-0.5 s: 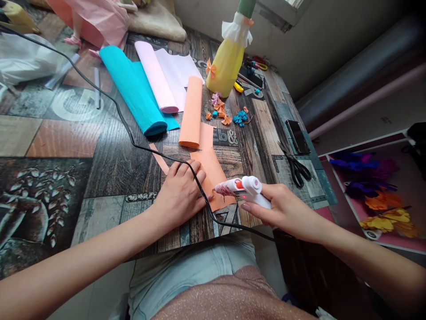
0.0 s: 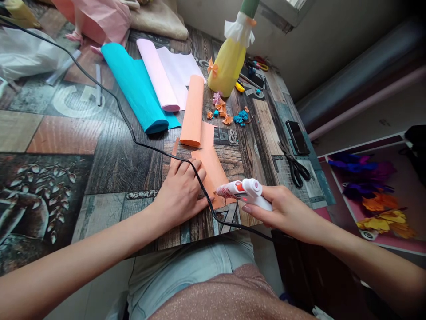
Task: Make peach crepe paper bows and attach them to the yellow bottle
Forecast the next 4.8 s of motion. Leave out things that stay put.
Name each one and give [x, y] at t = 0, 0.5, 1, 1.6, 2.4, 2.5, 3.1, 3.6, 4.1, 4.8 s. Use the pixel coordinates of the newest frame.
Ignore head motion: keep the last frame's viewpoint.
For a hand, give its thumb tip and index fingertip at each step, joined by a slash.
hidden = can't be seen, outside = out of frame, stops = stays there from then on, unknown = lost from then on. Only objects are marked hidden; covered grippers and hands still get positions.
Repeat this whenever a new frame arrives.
white hot glue gun: [244, 190] [246, 198] [248, 202] [249, 204] [244, 194] [247, 199] [249, 202] [243, 190] [238, 180] [226, 157]
right hand: [244, 208]/[229, 195] [246, 216]/[236, 208] [250, 220]/[247, 221] [250, 222]/[242, 216] [245, 212]/[230, 198] [247, 217]/[237, 210] [249, 219]/[241, 215] [243, 207]/[230, 194] [239, 197]/[228, 189] [225, 172]/[230, 177]

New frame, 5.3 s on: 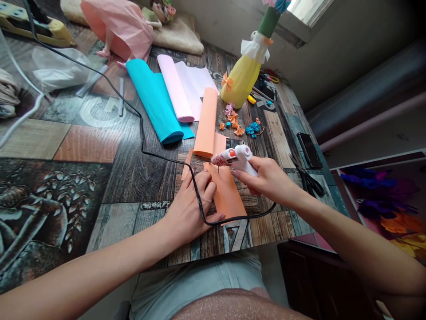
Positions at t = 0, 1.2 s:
white hot glue gun: [236, 156] [77, 152]
right hand: [231, 172]/[242, 179] [65, 181]/[81, 169]

